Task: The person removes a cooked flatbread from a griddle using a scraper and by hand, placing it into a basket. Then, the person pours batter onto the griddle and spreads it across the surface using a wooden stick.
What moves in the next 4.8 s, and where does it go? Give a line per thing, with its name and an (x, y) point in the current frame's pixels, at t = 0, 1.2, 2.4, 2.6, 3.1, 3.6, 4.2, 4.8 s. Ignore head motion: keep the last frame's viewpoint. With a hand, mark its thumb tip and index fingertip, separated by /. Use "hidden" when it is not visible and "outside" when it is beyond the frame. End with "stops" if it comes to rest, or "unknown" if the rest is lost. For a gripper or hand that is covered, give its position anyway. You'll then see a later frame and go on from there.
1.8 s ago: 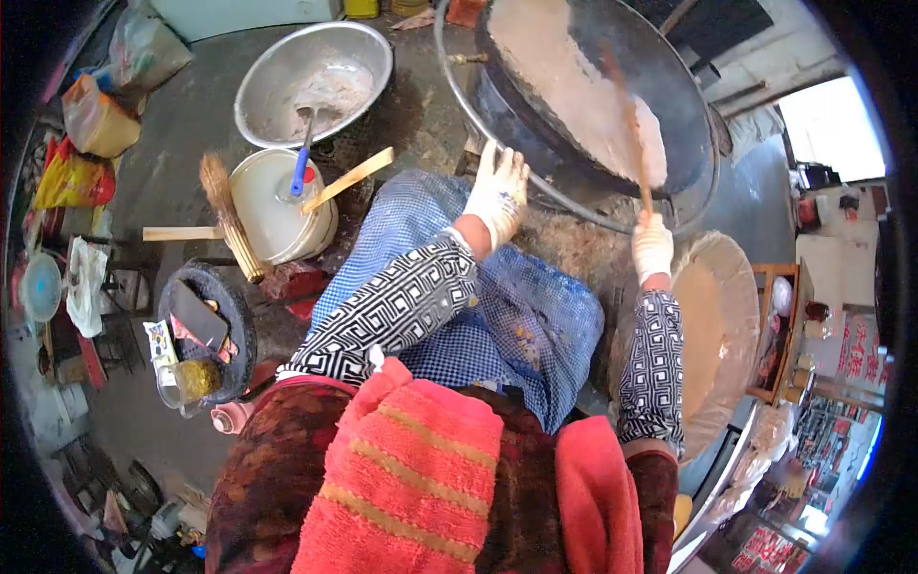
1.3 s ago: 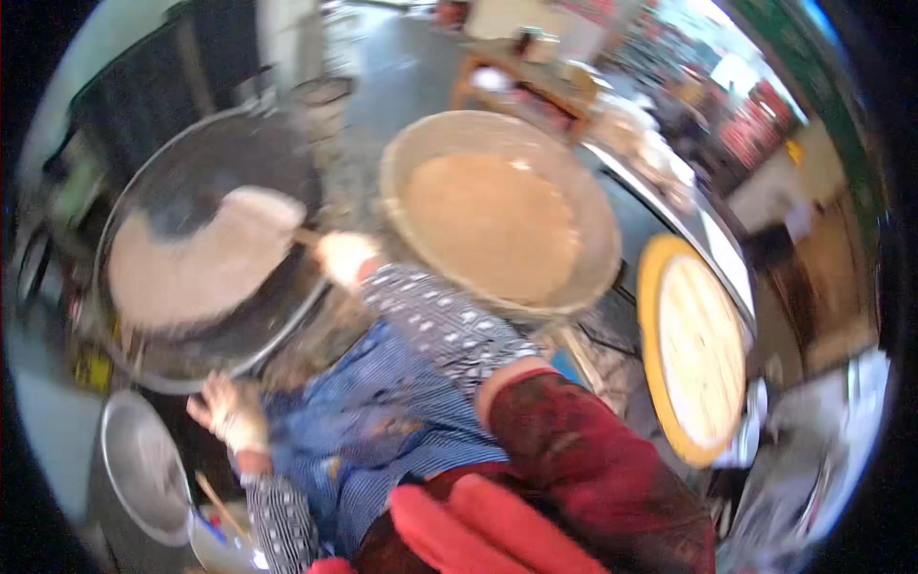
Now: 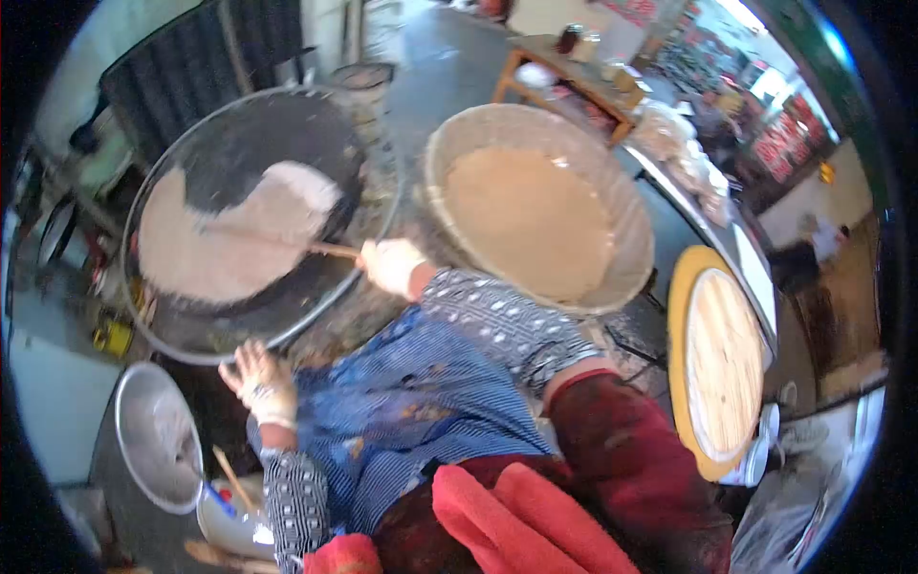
long wooden spreading stick: (287, 241) (301, 207) (313, 205) (327, 200) (315, 195) (304, 194) (315, 197) (321, 192)
large round rotating griddle with ring rail: (255, 208) (225, 229) (226, 241) (241, 212) (256, 202) (242, 209) (219, 231) (224, 240)
left hand: (281, 364)/(258, 344) (254, 367)/(230, 351) (232, 370)/(214, 354) (221, 364)/(200, 349) (289, 368)/(262, 345) (261, 371)/(237, 354) (279, 360)/(256, 343) (277, 366)/(252, 345)
right hand: (365, 256)/(377, 253) (370, 235)/(384, 230) (373, 228)/(386, 223) (372, 235)/(383, 233) (371, 232)/(381, 231) (370, 229)/(381, 227) (377, 233)/(389, 229) (394, 233)/(407, 230)

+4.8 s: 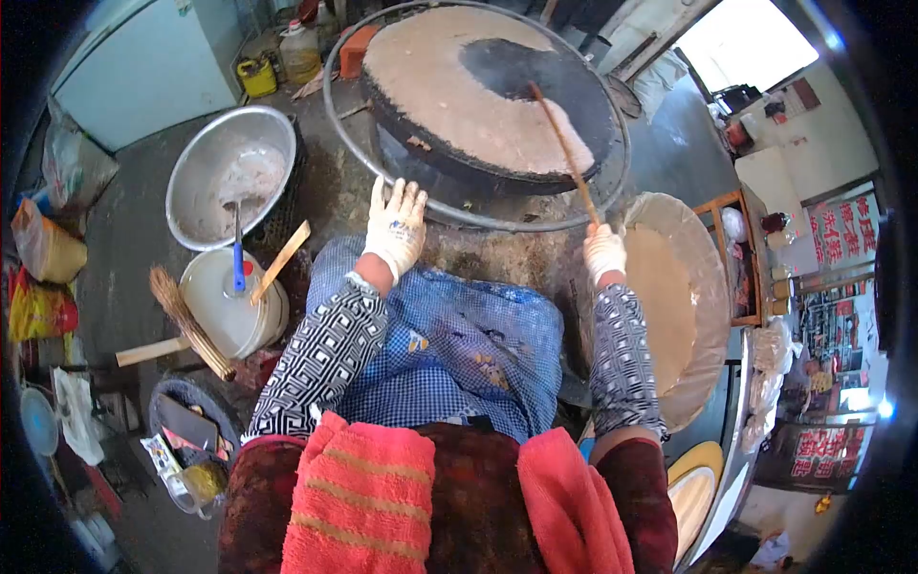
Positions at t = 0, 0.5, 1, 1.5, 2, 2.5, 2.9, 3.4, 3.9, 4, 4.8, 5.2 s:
long wooden spreading stick: (567, 151) (559, 154) (565, 143) (566, 143) (513, 149) (548, 156) (565, 155) (543, 153) (560, 148) (531, 153) (542, 156) (559, 147)
large round rotating griddle with ring rail: (485, 103) (474, 108) (478, 100) (476, 100) (483, 101) (495, 113) (511, 114) (501, 110) (507, 111) (502, 114) (508, 104) (504, 104)
left hand: (421, 225)/(419, 191) (396, 204)/(394, 178) (437, 232)/(435, 201) (408, 212)/(404, 184) (414, 204)/(408, 173) (425, 223)/(425, 191) (408, 215)/(407, 181) (390, 200)/(384, 169) (436, 232)/(434, 193) (432, 232)/(430, 194) (407, 205)/(400, 173) (429, 232)/(431, 195)
right hand: (586, 230)/(594, 237) (583, 232)/(592, 238) (583, 218)/(590, 227) (585, 217)/(591, 225) (567, 223)/(576, 231) (570, 221)/(573, 228) (574, 219)/(579, 228) (574, 222)/(580, 229) (575, 221)/(581, 229) (567, 229)/(572, 235) (574, 219)/(578, 225) (575, 217)/(580, 225)

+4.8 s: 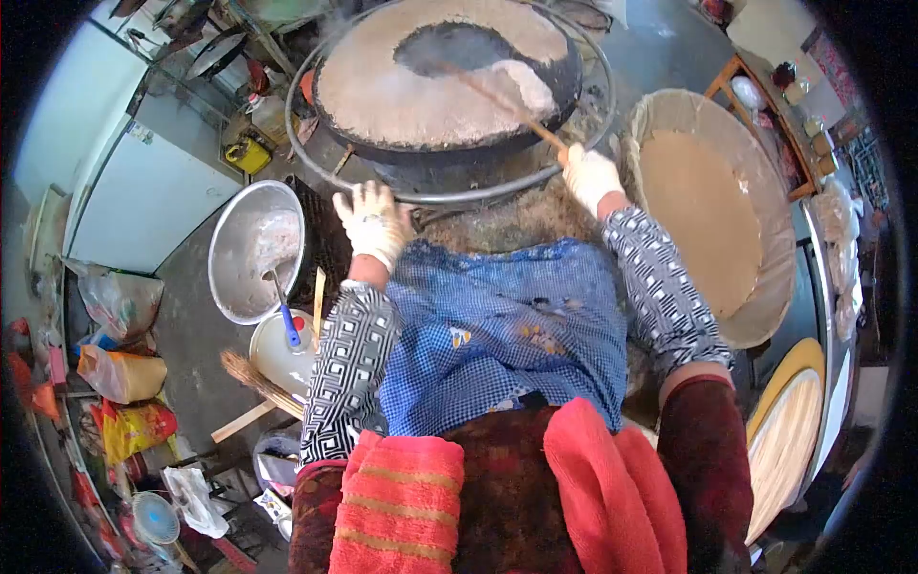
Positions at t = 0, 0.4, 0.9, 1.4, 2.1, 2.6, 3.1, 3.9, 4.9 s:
long wooden spreading stick: (509, 109) (523, 92) (495, 105) (507, 97) (512, 153) (487, 103) (466, 119) (507, 100) (501, 81)
large round rotating griddle with ring rail: (448, 79) (444, 80) (439, 85) (428, 86) (437, 95) (433, 94) (425, 91) (437, 106) (436, 112)
left hand: (404, 213)/(385, 188) (435, 228)/(421, 194) (392, 216)/(379, 192) (456, 223)/(442, 191) (399, 211)/(390, 190) (454, 228)/(440, 196) (420, 224)/(409, 199) (364, 205)/(350, 185) (393, 216)/(381, 193)
right hand: (569, 155)/(579, 158) (572, 152)/(583, 157) (564, 154)/(578, 159) (561, 157)/(575, 163) (589, 223)/(600, 220) (552, 155)/(565, 156) (552, 159)/(567, 160) (563, 153)/(577, 157) (555, 131)/(572, 136)

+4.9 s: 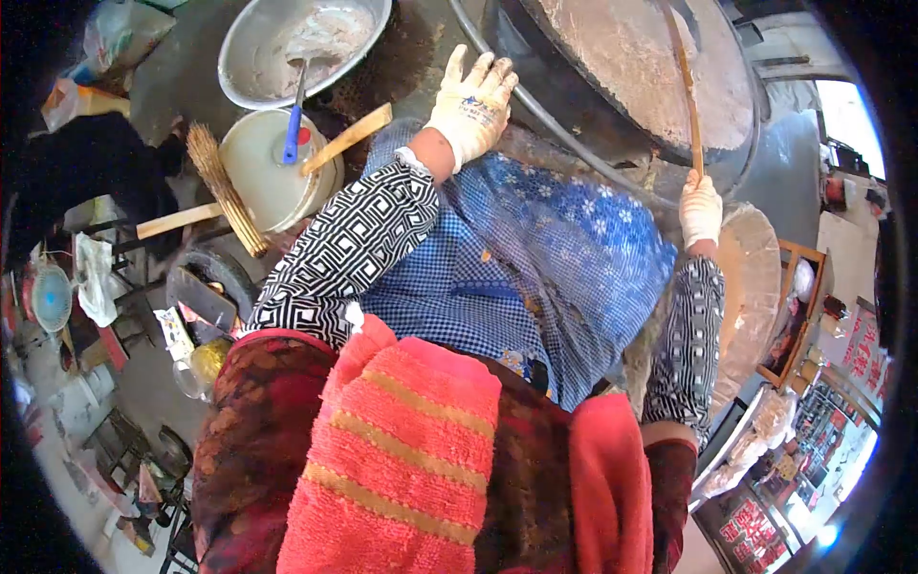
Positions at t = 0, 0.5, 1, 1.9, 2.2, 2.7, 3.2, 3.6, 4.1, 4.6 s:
long wooden spreading stick: (690, 93) (692, 100) (680, 117) (701, 122) (708, 126) (691, 101) (709, 113) (703, 132) (713, 146) (696, 141)
large round rotating griddle with ring rail: (638, 69) (627, 38) (633, 39) (662, 53) (655, 49) (637, 45) (661, 48) (648, 40) (648, 40) (635, 42)
left hand: (503, 107)/(511, 76) (465, 42)/(466, 11) (521, 136)/(532, 100) (554, 166)/(569, 134) (508, 138)/(524, 105) (447, 42)/(450, 12) (566, 185)/(577, 152) (504, 108)/(506, 80) (507, 32)/(507, 7) (493, 86)/(491, 79)
right hand: (689, 174)/(694, 188) (692, 175)/(697, 185) (682, 184)/(685, 195) (692, 188)/(692, 193) (702, 190)/(703, 197) (704, 193)/(705, 201) (706, 195)/(706, 203) (707, 195)/(707, 205) (710, 201)/(711, 210) (703, 217)/(703, 225)

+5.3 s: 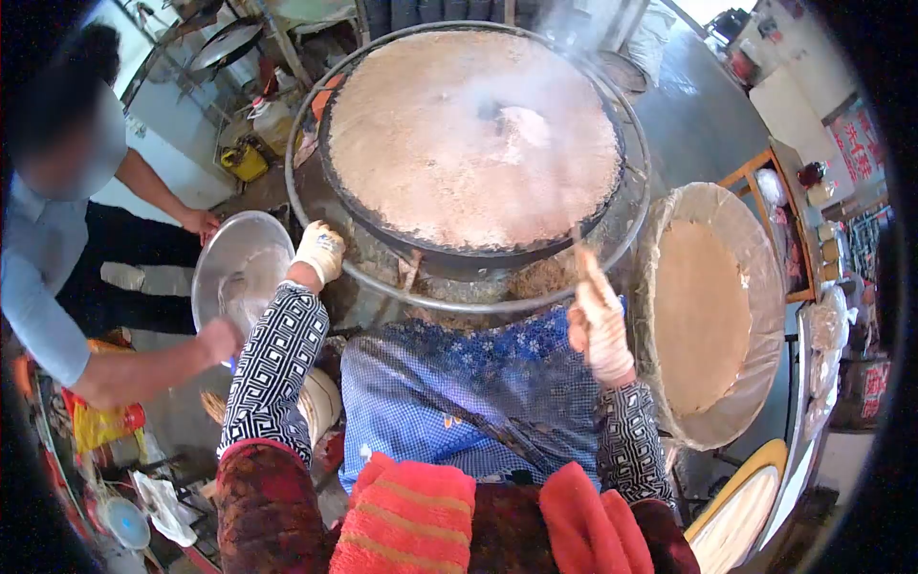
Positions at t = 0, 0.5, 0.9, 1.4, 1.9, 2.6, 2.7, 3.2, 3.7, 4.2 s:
long wooden spreading stick: (571, 215) (550, 182) (533, 181) (526, 194) (487, 195) (514, 237) (524, 241) (502, 238) (530, 223) (519, 226)
large round rotating griddle with ring rail: (470, 146) (453, 169) (464, 153) (465, 143) stops
metal ladle with blue handle: (229, 327) (229, 327) (229, 327) (229, 327) (229, 327) (250, 339) (241, 330) (448, 185) (350, 222) (252, 339)
left hand: (334, 265)/(332, 256) (501, 354)/(491, 316) (328, 369)/(330, 375) (322, 277)/(314, 252) (430, 310)/(422, 298) (276, 377)/(252, 352) (272, 376)/(245, 353) (459, 237)/(439, 200) (362, 256)/(358, 242) (279, 375)/(258, 347)
right hand: (580, 285)/(579, 259) (577, 228)/(574, 210) (556, 222)/(549, 209) (535, 228)/(532, 215) (511, 250)/(508, 233) (525, 306)/(525, 285) (525, 318)/(525, 296) (499, 336)/(494, 315) (535, 333)/(538, 304) (572, 342)/(563, 316)

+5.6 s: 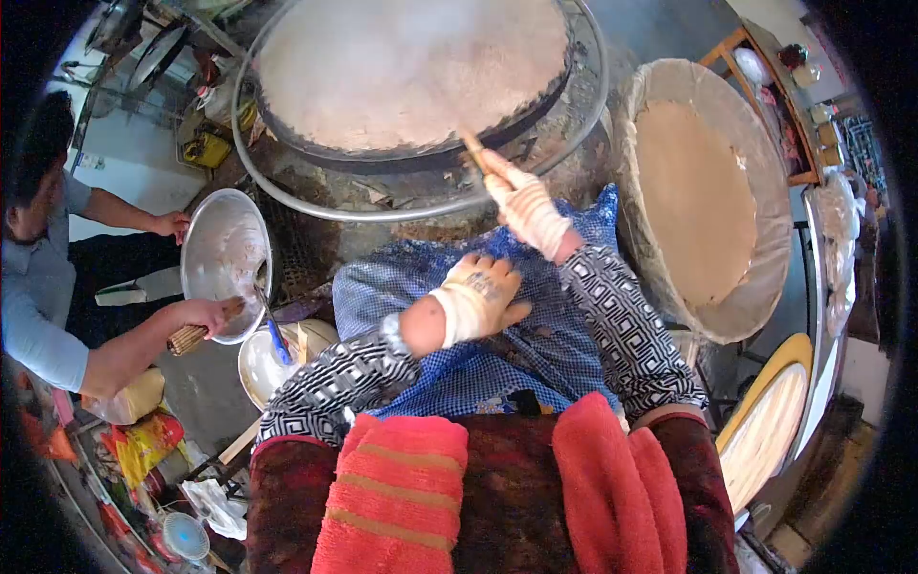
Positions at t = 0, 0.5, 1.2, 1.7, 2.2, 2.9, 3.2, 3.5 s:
long wooden spreading stick: (462, 129) (562, 57) (366, 133) (533, 48) (370, 134) (429, 86) (487, 47) (501, 38)
large round rotating griddle with ring rail: (413, 69) (412, 60) (413, 52) (415, 62) (415, 51) (415, 58) stops
left hand: (520, 309)/(509, 279) (326, 212)/(316, 199) (442, 231)/(433, 218) (385, 235)/(359, 217) (443, 232)/(434, 208) (304, 204)/(297, 193) (429, 210)/(422, 189) (385, 228)/(378, 219)
right hand: (485, 179)/(477, 157) (552, 134)/(552, 116) (423, 207)/(416, 183) (554, 120)/(549, 103) (423, 187)/(420, 165) (548, 196)/(539, 163) (581, 160)/(574, 127) (549, 77)/(546, 66)

